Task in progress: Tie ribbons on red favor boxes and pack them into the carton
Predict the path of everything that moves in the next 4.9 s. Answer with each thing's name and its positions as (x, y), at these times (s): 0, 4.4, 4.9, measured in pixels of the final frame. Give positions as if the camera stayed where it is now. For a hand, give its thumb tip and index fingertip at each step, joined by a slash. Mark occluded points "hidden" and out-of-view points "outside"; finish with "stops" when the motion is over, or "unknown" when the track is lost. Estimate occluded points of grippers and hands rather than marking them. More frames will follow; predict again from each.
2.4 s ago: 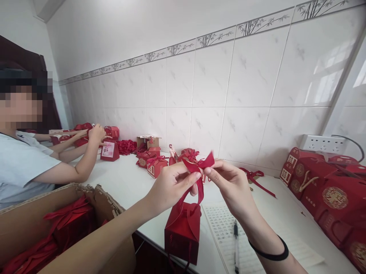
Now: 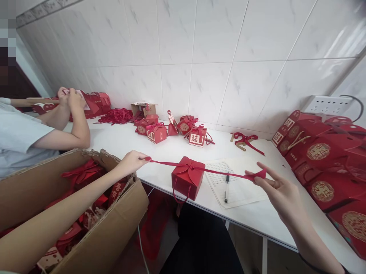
red satin ribbon: (189, 167) (192, 175) (194, 177)
left hand: (152, 160)/(151, 161) (182, 185)/(177, 189) (185, 181)/(176, 187)

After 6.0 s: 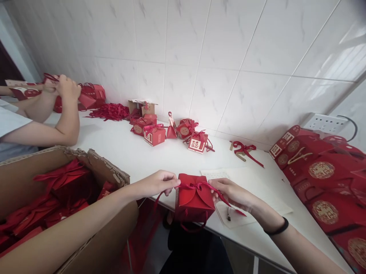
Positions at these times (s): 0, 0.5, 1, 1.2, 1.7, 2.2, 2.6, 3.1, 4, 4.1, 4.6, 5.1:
red satin ribbon: (197, 186) (197, 189) (193, 190) (197, 187) (192, 185) (192, 182) (198, 182) (194, 182) (195, 181) (192, 179) (190, 181) (189, 179)
left hand: (183, 181)/(172, 191) (182, 186)/(170, 193) (178, 190)/(170, 197) (179, 183)/(172, 188) (180, 182)/(180, 189) (187, 181)/(187, 181) (202, 175)/(199, 182) (198, 171)/(195, 173) (192, 183)/(194, 187) (190, 178)/(193, 184) (187, 175)/(190, 184) (186, 174)/(192, 183)
right hand: (208, 180)/(211, 193) (211, 192)/(218, 198) (216, 188)/(220, 200) (212, 185)/(206, 189) (198, 180)/(192, 183) (198, 182)/(197, 175) (198, 180)/(195, 182) (194, 181)/(202, 177) (196, 182)/(200, 182) (195, 179)/(198, 180) (192, 177)/(193, 178) (197, 173)/(193, 176)

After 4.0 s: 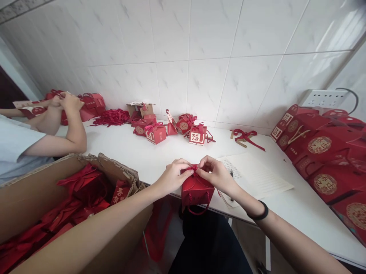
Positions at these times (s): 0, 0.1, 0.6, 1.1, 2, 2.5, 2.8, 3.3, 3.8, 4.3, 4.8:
red favor box with cord handle: (197, 188) (197, 188) (197, 188) (197, 188) (197, 188) (197, 188) (197, 188) (190, 181) stops
left hand: (192, 170)/(195, 174) (190, 167)/(194, 172) (187, 165)/(191, 171) (186, 164)/(193, 171) (183, 164)/(192, 167) (179, 164)/(184, 170) (182, 170)/(181, 170) (185, 166)/(184, 175) (184, 166)/(175, 176) (183, 167)/(174, 174) (185, 164)/(178, 171)
right hand: (196, 169)/(200, 169) (194, 167)/(197, 167) (192, 165)/(192, 166) (196, 162)/(192, 164) (202, 162)/(203, 173) (211, 164)/(212, 175) (200, 163)/(218, 172) (195, 172)/(206, 178) (201, 172)/(208, 178) (203, 173)/(209, 178) (200, 184)/(210, 190)

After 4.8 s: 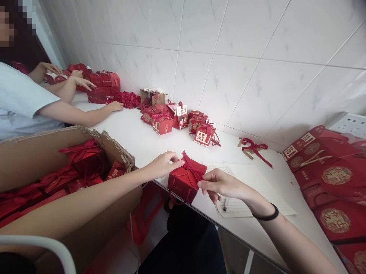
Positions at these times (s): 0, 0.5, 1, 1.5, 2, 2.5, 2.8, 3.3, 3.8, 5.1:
red favor box with cord handle: (186, 180) (189, 176) (189, 174) (189, 178) (196, 178) (195, 178) (195, 178) (194, 178) (192, 178) (191, 176)
red satin ribbon: (189, 167) (190, 163) (190, 167) (194, 168) (197, 169) (196, 169) (195, 169) (195, 169) (192, 169) (188, 167)
left hand: (185, 161)/(176, 166) (186, 161)/(180, 154) (186, 181)/(187, 150) (182, 174)/(190, 154) (187, 160)/(177, 168) (189, 162)/(183, 169) (188, 160)/(179, 168) (189, 161)/(182, 168) (187, 159)/(178, 167) (186, 158)/(183, 160)
right hand: (196, 186)/(205, 195) (196, 212)/(196, 227) (194, 188)/(204, 201) (210, 194)/(222, 200) (207, 160)/(221, 173) (203, 166)/(211, 174) (206, 171)/(212, 178) (208, 174)/(213, 181) (204, 167)/(208, 181) (195, 189)/(197, 156)

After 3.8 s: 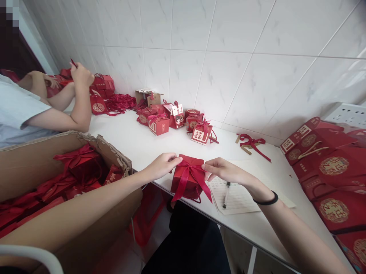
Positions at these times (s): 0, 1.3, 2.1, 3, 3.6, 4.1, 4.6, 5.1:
red favor box with cord handle: (189, 177) (187, 175) (192, 162) (193, 163) (193, 164) stops
left hand: (183, 158)/(175, 167) (182, 158)/(180, 159) (190, 182)/(193, 182) (188, 183)/(193, 186) (189, 187)/(193, 188) (188, 192)/(193, 189) (189, 189)/(193, 189) (191, 190)/(194, 195)
right hand: (201, 165)/(206, 179) (193, 188)/(193, 155) (198, 179)/(202, 148) (198, 179)/(204, 149) (198, 179)/(203, 150) (199, 179)/(201, 152) (199, 179)/(202, 151) (199, 182)/(203, 153)

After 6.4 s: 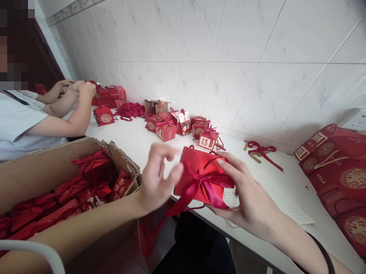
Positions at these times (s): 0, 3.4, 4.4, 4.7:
clear pen with black grip: hidden (295, 196) (261, 191) (261, 188)
left hand: (181, 169)/(184, 156) (190, 139)/(187, 132) (238, 182)/(242, 177) (239, 184)/(242, 177)
right hand: (215, 197)/(216, 160) (270, 175)/(269, 175) (233, 185)/(241, 193) (233, 187)/(243, 197)

